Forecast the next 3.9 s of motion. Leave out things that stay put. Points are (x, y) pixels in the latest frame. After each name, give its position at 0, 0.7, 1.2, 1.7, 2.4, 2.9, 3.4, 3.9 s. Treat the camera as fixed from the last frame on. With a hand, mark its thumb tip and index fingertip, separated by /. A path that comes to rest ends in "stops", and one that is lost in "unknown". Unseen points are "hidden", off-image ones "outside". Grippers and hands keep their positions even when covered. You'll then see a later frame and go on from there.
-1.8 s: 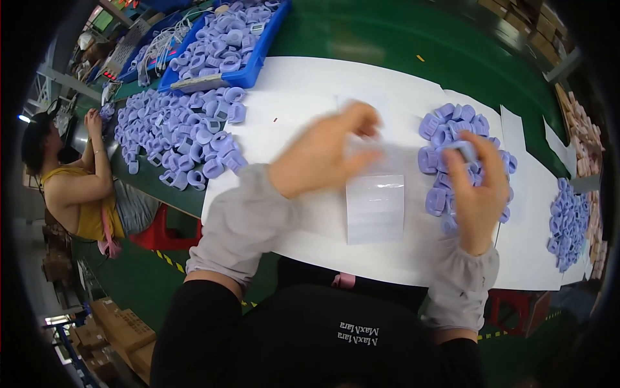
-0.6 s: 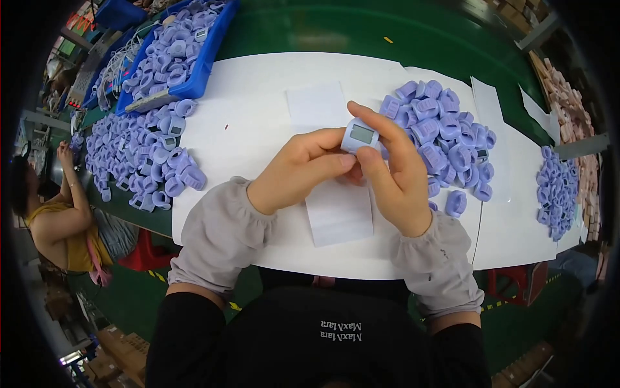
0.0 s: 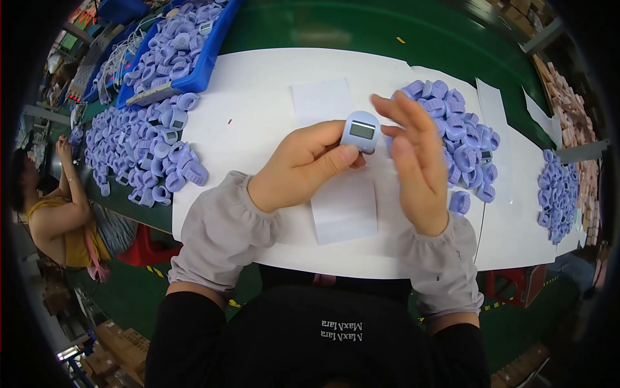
lavender ring-shaped digital counter: (361, 132) (341, 109) (324, 93) (320, 90) (324, 98) (343, 117) (366, 146) (357, 139)
glossy sheet of protective films: (338, 177) (330, 173) (353, 147) (348, 140) (334, 167) (336, 178) (335, 190) (335, 190)
left hand: (353, 152)/(367, 143) (337, 128)/(349, 119) (340, 141)/(330, 95) (338, 148)/(332, 90) (343, 137)/(329, 100) (348, 144)/(344, 115) (357, 164)/(367, 147) (347, 147)/(356, 151)
right hand: (395, 145)/(391, 99) (349, 181)/(342, 160) (374, 144)/(375, 130) (366, 154)/(369, 136) (371, 147)/(371, 137) (376, 162)/(379, 156) (375, 160)/(381, 154) (381, 161)/(386, 154)

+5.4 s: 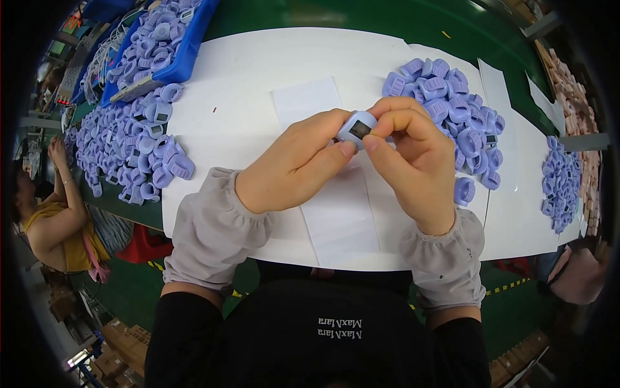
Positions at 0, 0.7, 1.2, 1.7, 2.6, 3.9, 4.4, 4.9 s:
lavender ring-shaped digital counter: (358, 130) (362, 131) (486, 119) hidden hidden hidden hidden hidden
lavender ring-shaped digital counter: hidden hidden (210, 198) (237, 153) (295, 72) (341, 109) (351, 122) (351, 122)
glossy sheet of protective films: (330, 182) (330, 182) (330, 182) (330, 182) (322, 173) (330, 168) stops
left hand: (348, 147)/(356, 139) (350, 152)/(365, 135) (214, 131)/(210, 111) (241, 171)/(236, 150) (298, 80)/(315, 81) (336, 134)/(341, 107) (345, 143)/(351, 115) (345, 145)/(351, 118)

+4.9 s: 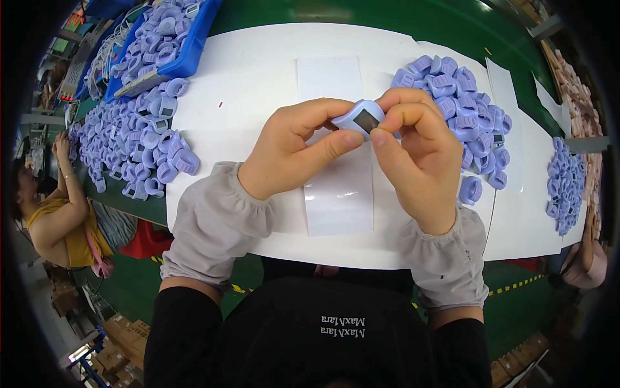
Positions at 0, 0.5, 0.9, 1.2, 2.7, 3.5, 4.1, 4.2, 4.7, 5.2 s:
lavender ring-shaped digital counter: hidden hidden hidden hidden (302, 74) (305, 73) (324, 101) (334, 112) (348, 126) (350, 125)
glossy sheet of protective films: (338, 165) (338, 165) (338, 165) (338, 165) (338, 165) (335, 147) (336, 169) stops
left hand: (354, 141)/(361, 114) (354, 140)/(364, 113) (353, 142)/(363, 115) (349, 145)/(364, 122) (287, 75)/(292, 95) (327, 113)/(316, 82) (326, 122)/(328, 105) (331, 130)/(335, 115) (346, 151)/(351, 125) (348, 150)/(354, 125)

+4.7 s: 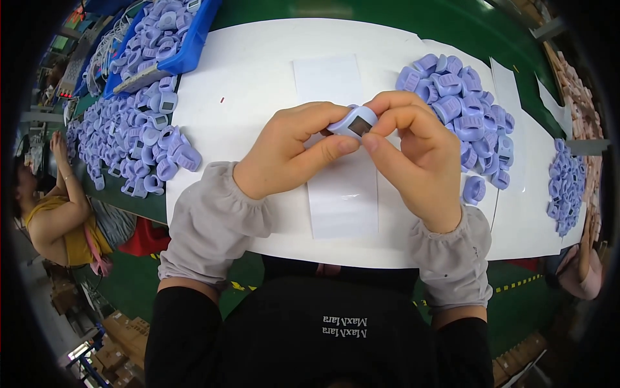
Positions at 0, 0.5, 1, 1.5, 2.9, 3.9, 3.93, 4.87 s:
lavender ring-shaped digital counter: hidden hidden hidden hidden (363, 90) (349, 130) (347, 130) (345, 156)
left hand: (352, 149)/(357, 123) (354, 148)/(360, 122) (352, 153)/(362, 130) (345, 142)/(360, 133) (363, 107)/(356, 82) (351, 157)/(368, 125) (352, 159)/(368, 126) (346, 176)/(336, 155)
right hand: (369, 143)/(374, 134) (370, 140)/(374, 133) (373, 129)/(359, 103) (365, 153)/(360, 95) (367, 119)/(368, 99) (360, 153)/(357, 130) (360, 153)/(355, 130) (368, 166)/(348, 130)

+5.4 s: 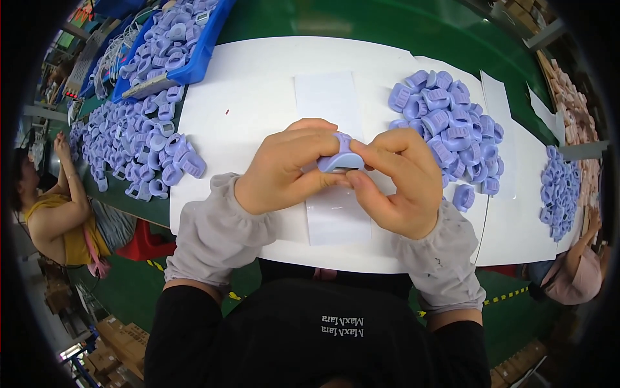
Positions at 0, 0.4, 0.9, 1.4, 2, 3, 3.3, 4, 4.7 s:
lavender ring-shaped digital counter: (341, 157) (344, 150) (325, 115) (330, 122) (336, 123) (355, 141) (355, 142) (354, 141) (459, 123)
glossy sheet of protective films: (336, 191) (336, 191) (334, 162) (333, 159) (332, 160) (328, 174) stops
left hand: (343, 181)/(347, 152) (339, 172)/(350, 147) (332, 139)/(331, 105) (331, 153)/(324, 124) (330, 152)/(325, 128) unknown
right hand: (352, 180)/(354, 148) (352, 183)/(367, 156) (367, 147)/(369, 126) (361, 154)/(357, 136) (364, 152)/(360, 147) (366, 158)/(374, 151) (369, 157)/(372, 151) (367, 155)/(370, 149) (451, 131)/(463, 107)

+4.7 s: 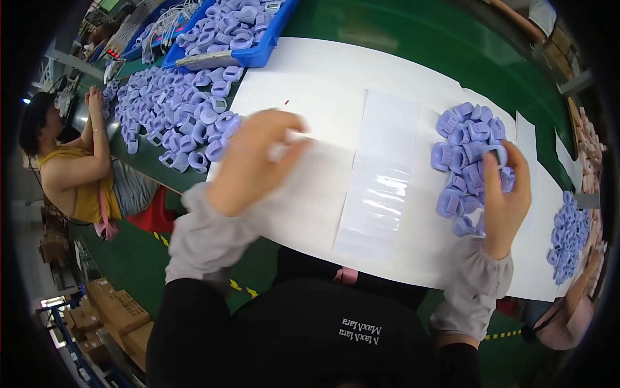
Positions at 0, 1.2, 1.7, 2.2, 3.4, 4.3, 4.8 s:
lavender ring-shaped digital counter: hidden (373, 104) (379, 130) (381, 129) (404, 151) (401, 155) (404, 146)
glossy sheet of protective films: (380, 173) (380, 173) (380, 173) (378, 168) (385, 186) stops
left hand: (303, 150)/(304, 129) (374, 112)/(385, 108) (370, 153)/(375, 134) (376, 152)/(375, 135) (389, 167)/(401, 148) (389, 173)/(401, 153) (388, 158)/(403, 146)
right hand: (488, 162)/(501, 142) (422, 147)/(418, 131) (391, 176)/(393, 159) (398, 168)/(396, 159) (410, 168)/(414, 164) (410, 166)/(410, 145) (399, 172)/(404, 126)

